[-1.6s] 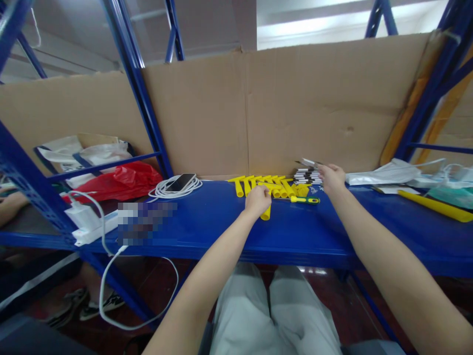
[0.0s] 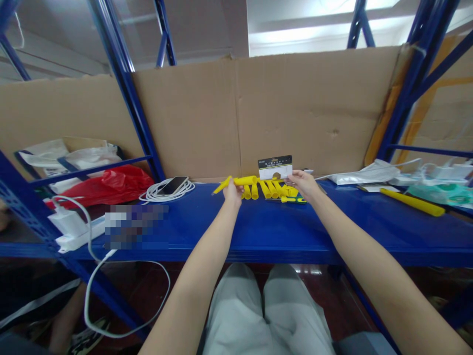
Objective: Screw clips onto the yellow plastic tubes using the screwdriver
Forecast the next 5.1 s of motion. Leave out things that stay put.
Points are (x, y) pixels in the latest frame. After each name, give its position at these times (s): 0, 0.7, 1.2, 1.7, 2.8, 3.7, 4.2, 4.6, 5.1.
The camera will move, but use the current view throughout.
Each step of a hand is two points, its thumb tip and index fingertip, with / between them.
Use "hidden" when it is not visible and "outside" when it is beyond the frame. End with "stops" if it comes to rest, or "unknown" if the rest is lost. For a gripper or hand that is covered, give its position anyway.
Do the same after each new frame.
yellow plastic tube handle: (239, 181) (240, 183) (243, 184) hidden (279, 205) (276, 207) (281, 210) (283, 214) (283, 214)
black and white card sleeve: (275, 168) (265, 177) (263, 182) (259, 184) (264, 174) (256, 181) (259, 185) stops
left hand: (232, 177)/(235, 177) (237, 177)/(240, 177) (246, 178)/(245, 181) unknown
right hand: (284, 175)/(287, 173) (275, 182)/(278, 180) (270, 187)/(274, 186) (271, 189)/(274, 187) (275, 179)/(278, 179) (263, 192)/(268, 187) (267, 200)/(258, 193) stops

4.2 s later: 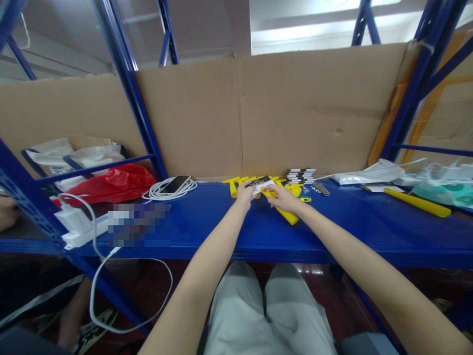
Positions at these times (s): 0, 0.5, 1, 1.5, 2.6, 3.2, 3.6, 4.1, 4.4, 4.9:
yellow plastic tube handle: (283, 209) (286, 214) (286, 213) (286, 213) (396, 206) (398, 197) (402, 197) (406, 197) (412, 201) (412, 201)
black and white card sleeve: (262, 184) (264, 188) (265, 185) (265, 184) (377, 175) (370, 181) (372, 182) (374, 182) stops
left hand: (257, 188)/(253, 178) (258, 191)/(256, 180) (260, 191)/(252, 175) (259, 185)/(248, 176) (260, 186)/(254, 178) (263, 187)/(257, 180) (263, 188)/(258, 180) (261, 189)/(262, 184) (248, 191)/(245, 183) (238, 192)/(233, 187)
right hand: (269, 199)/(261, 192) (268, 200)/(260, 197) (270, 198)/(261, 195) (271, 197)/(262, 192) (381, 192)/(375, 186) (386, 193)/(379, 189) unknown

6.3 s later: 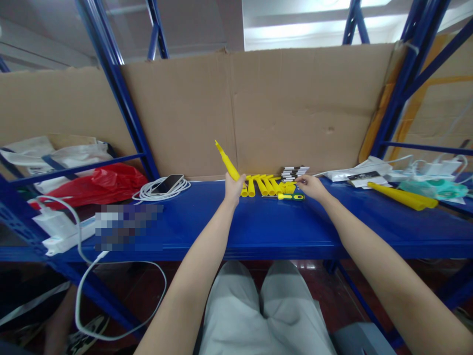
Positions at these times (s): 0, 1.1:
yellow plastic tube handle: (230, 166) (252, 186)
left hand: (244, 174)/(236, 173) (255, 188)/(253, 183)

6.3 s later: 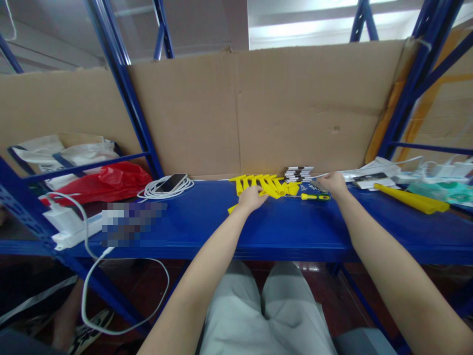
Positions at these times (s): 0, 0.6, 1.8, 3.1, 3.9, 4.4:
grey metal blade: (302, 185) (272, 183) (275, 185) (277, 185) stops
left hand: (266, 195)/(263, 191) (268, 194)/(265, 190) (269, 192)/(265, 187) (268, 194)/(274, 187) stops

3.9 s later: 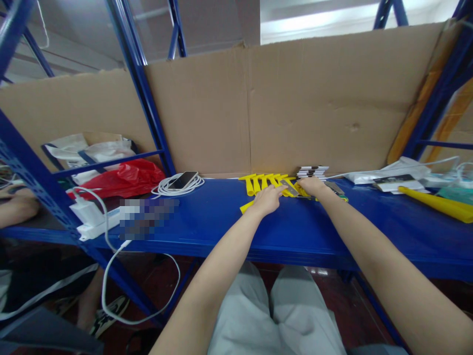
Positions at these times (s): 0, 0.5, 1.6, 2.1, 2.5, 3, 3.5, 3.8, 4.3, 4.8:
flat yellow plastic clip: hidden (311, 170) (302, 180) (300, 175) (300, 173) (294, 173) (293, 183) (292, 186) (288, 189) (288, 188)
left hand: (280, 193)/(287, 187) (281, 194)/(288, 188) (281, 195)/(287, 190) (281, 196)/(287, 191) (280, 195)/(286, 189) (281, 195)/(287, 190) (281, 195)/(286, 188) (281, 195)/(280, 180) stops
right hand: (301, 186)/(297, 189) (312, 165)/(312, 164) (305, 175)/(308, 174) (297, 175)/(302, 173) (295, 175)/(296, 176) (294, 174)/(298, 175) (293, 179)/(295, 180) (290, 183)/(292, 183) (287, 185)/(290, 186) (286, 186)/(290, 187)

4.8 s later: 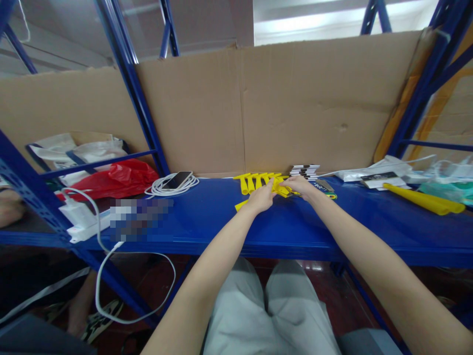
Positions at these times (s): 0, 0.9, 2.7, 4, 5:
left hand: (274, 193)/(274, 177) (274, 193)/(279, 187) (277, 198)/(282, 193) (279, 197)/(283, 192) (271, 193)/(271, 178)
right hand: (279, 184)/(283, 186) (316, 185)/(315, 185) (300, 183)/(299, 183) (281, 187)/(281, 188) (277, 188)/(276, 187)

